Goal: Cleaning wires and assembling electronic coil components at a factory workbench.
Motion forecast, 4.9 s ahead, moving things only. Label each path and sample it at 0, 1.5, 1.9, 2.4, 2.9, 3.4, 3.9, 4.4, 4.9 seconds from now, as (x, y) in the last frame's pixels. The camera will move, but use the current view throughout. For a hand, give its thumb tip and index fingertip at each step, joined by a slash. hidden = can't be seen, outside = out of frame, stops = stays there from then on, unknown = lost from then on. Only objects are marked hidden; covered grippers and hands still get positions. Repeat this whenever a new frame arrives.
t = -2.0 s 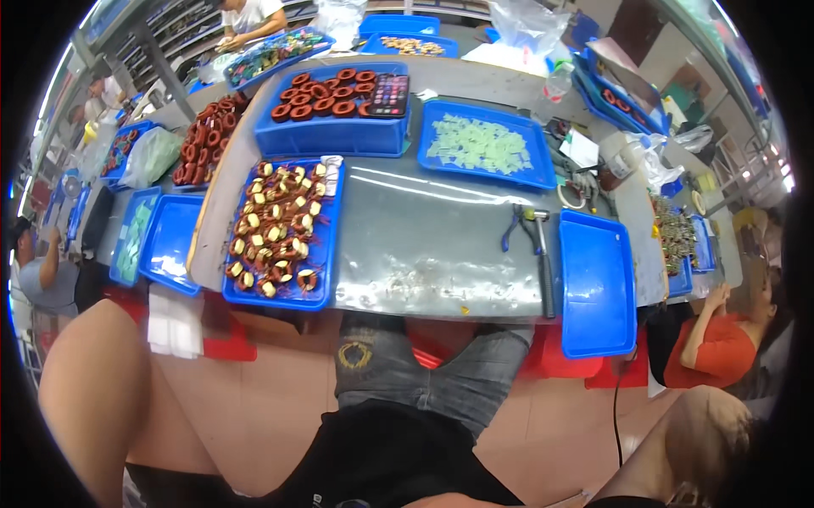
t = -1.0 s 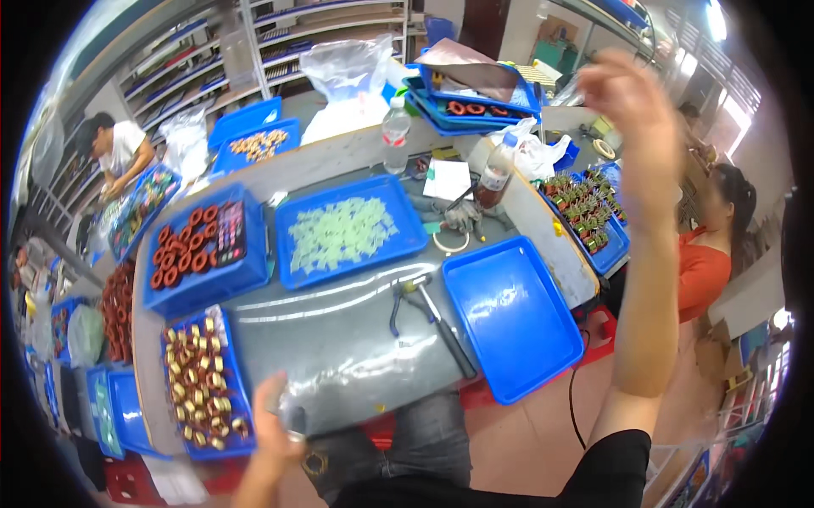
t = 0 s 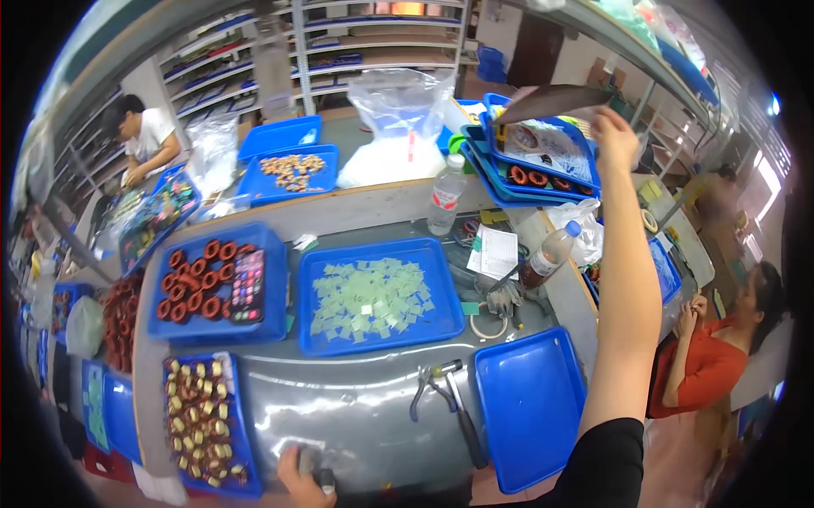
reddish-brown sandpaper sheet: (553, 102) (366, 430) (373, 428) (339, 450) (341, 431) stops
left hand: (322, 476)/(299, 452) outside/(319, 500) outside/(323, 503) outside/(309, 497) (320, 492)/(312, 476) (309, 488)/(300, 472) (310, 482)/(302, 465) (308, 477)/(296, 460) (232, 466)/(212, 444)
right hand: (596, 114)/(598, 108) (375, 352)/(362, 344) (396, 348)/(390, 339) (364, 444)/(358, 425) (361, 434)/(357, 412) (359, 433)/(358, 411) (364, 433)/(362, 409) (407, 402)/(433, 373) (431, 399)/(435, 378)

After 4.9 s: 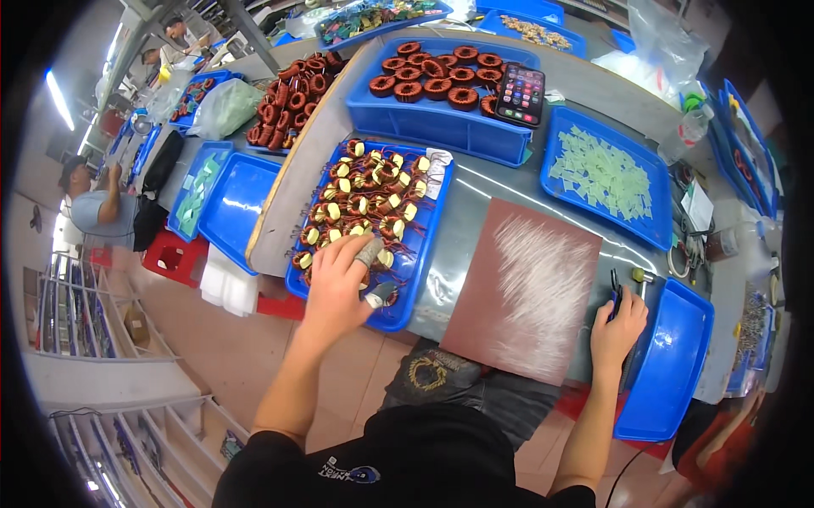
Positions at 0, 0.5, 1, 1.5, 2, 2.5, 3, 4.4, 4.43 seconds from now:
blue-handled pliers: (616, 296) (614, 313) (617, 319) (582, 338) (675, 270) (693, 272) stops
copper-wound coil with yellow core: hidden hidden (430, 290) (469, 327) (461, 321) (461, 322) (463, 321) stops
gray needle-nose pliers with yellow handle tip: hidden hidden hidden hidden hidden hidden (704, 268) (616, 304) (614, 301)
left hand: (383, 282)/(380, 244) (347, 263)/(365, 248) (414, 275)/(440, 274) (484, 347)/(479, 318) (480, 335)/(471, 312) (480, 338)/(472, 315) (481, 336)/(473, 314) (490, 332)/(480, 314) (491, 332)/(481, 314)
right hand: (611, 303)/(627, 285) (600, 311)/(612, 301) (600, 314)/(606, 309) (561, 341)/(574, 331) (654, 278)/(666, 265) (689, 271)/(704, 263) (708, 280)/(717, 266) (606, 307)/(610, 294) (603, 309)/(609, 296)

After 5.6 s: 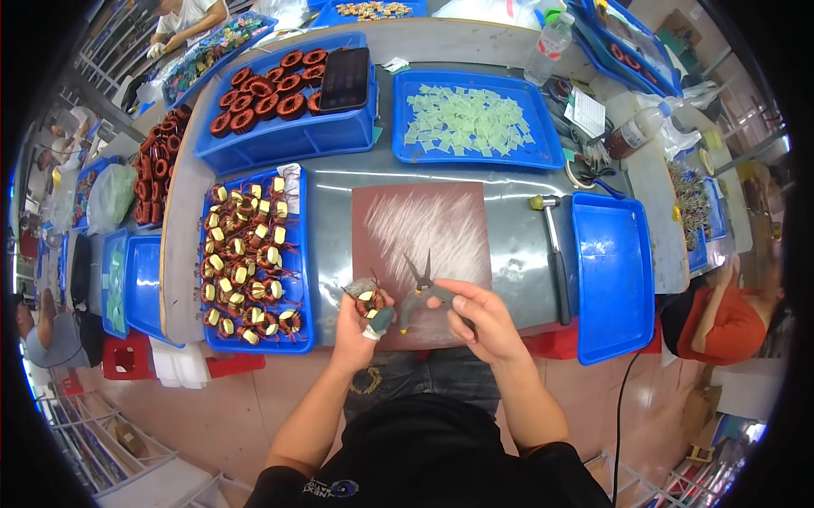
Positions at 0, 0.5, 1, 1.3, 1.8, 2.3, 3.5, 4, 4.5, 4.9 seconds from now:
copper-wound coil with yellow core: (369, 302) (362, 303) (360, 301) (366, 300) (367, 296) (373, 302) (390, 335) (393, 331) (392, 336) (396, 342)
gray needle-nose pliers with yellow handle tip: (425, 284) (415, 297) (469, 278) (472, 285) (486, 280) (488, 289) (442, 337) (420, 329) (411, 346) (444, 328)
left hand: (394, 316)/(376, 291) (391, 316)/(368, 291) (373, 301)/(366, 289) (380, 305)/(370, 289) (382, 305)/(373, 284) (387, 309)/(377, 288) (405, 343)/(396, 321) (409, 338)/(396, 315) (408, 348)/(400, 322) (415, 356)/(406, 330)
right hand: (456, 303)/(436, 281) (417, 312)/(403, 285) (468, 288)/(448, 284) (478, 288)/(451, 286) (496, 282)/(468, 289) (494, 294)/(466, 302) (440, 344)/(450, 331) (420, 341)/(427, 322) (428, 353)/(431, 331) (444, 342)/(450, 320)

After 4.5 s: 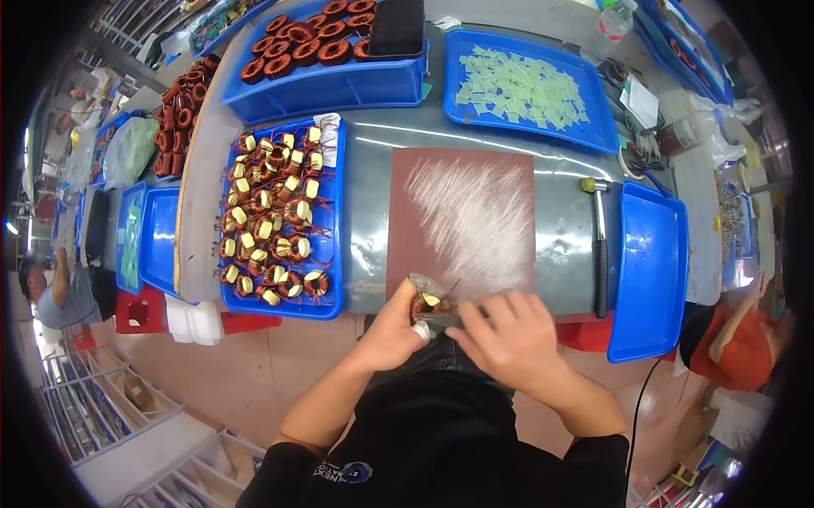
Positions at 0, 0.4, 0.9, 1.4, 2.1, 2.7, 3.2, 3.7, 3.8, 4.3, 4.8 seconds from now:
copper-wound coil with yellow core: (429, 306) (433, 313) (416, 313) (437, 321) (446, 344) (456, 345) (455, 333) (444, 317) (443, 313) (443, 312) (441, 306)
gray needle-nose pliers with yellow handle tip: (449, 320) (486, 304) (519, 295) (490, 309) (486, 312) (481, 301) (477, 293) (509, 279) (493, 312) (461, 320) (444, 306)
left hand: (443, 321)/(439, 292) (452, 331)/(445, 301) (434, 327)/(427, 299) (454, 338)/(448, 309) (460, 366)/(470, 328) (468, 369)/(480, 331) (469, 358)/(479, 322) (463, 338)/(460, 300) (461, 333)/(458, 293) (457, 332)/(453, 290) (457, 326)/(458, 294)
right hand: (466, 329)/(474, 306) (484, 318)/(493, 296) (515, 306)/(522, 288) (485, 320)/(492, 305) (497, 319)/(488, 297) (482, 308)/(478, 294) (473, 304)/(467, 288) (503, 300)/(503, 272) (498, 321)/(501, 289) (481, 331)/(481, 301) (478, 316)/(472, 295)

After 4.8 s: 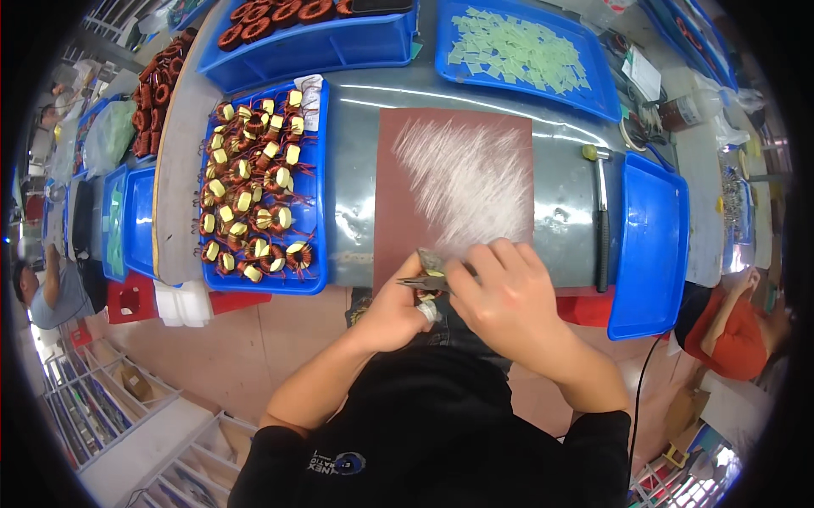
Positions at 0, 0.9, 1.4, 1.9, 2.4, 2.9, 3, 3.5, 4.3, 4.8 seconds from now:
copper-wound coil with yellow core: (431, 281) (429, 274) (450, 313) (448, 314) (461, 324) (465, 334) (467, 335) (464, 331) (456, 304) (407, 236)
gray needle-nose pliers with yellow handle tip: (434, 282) (512, 238) (477, 272) (469, 268) (466, 278) (473, 290) (473, 290) (473, 288) (530, 225) (551, 208)
left hand: (448, 302)/(449, 268) (453, 298)/(449, 256) (472, 337)/(478, 295) (465, 338)/(472, 313) (468, 355)/(481, 328) (478, 365)/(489, 337) (480, 365)/(491, 337) (476, 359)/(493, 332) (473, 333)/(475, 299) (432, 257)/(419, 223)
right hand: (470, 292)/(463, 270) (515, 253)/(519, 230) (489, 284)/(476, 266) (474, 278)/(464, 263) (474, 288)/(458, 274) (481, 299)/(462, 283) (483, 299)/(466, 282) (479, 298)/(466, 284) (524, 246)/(519, 222) (546, 219)/(560, 197)

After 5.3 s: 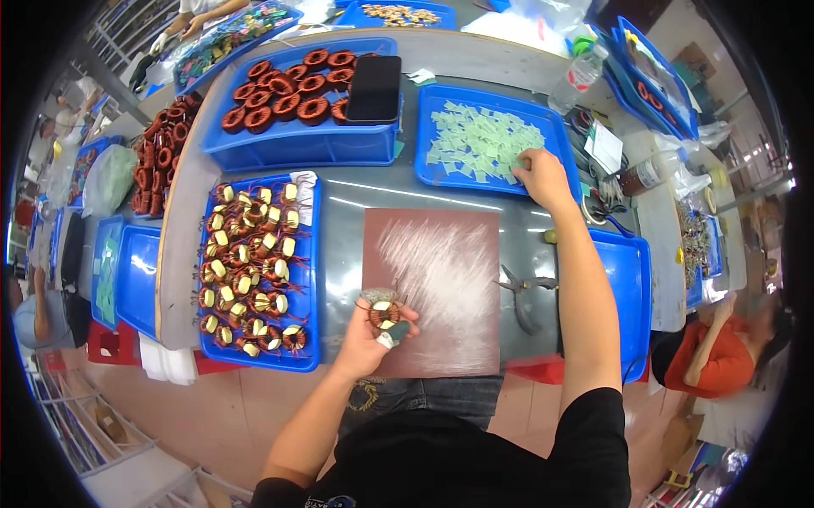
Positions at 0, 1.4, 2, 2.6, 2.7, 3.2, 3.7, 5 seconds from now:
small pale green plate: (524, 163) hidden (422, 316) (442, 311) (445, 310) (462, 306) hidden (486, 285)
left hand: (404, 328)/(392, 299) (398, 319)/(384, 290) (397, 321)/(383, 291) (400, 323)/(384, 290) (402, 323)/(386, 292) (406, 329)/(392, 296) (392, 329)/(390, 280) (390, 327)/(385, 283)
right hand: (516, 172)/(521, 161) (430, 304)/(433, 302) (441, 315)/(443, 312) (457, 305)/(458, 299) (453, 316)/(453, 311) (462, 312)/(466, 306) (448, 318)/(452, 318) (483, 287)/(484, 284)

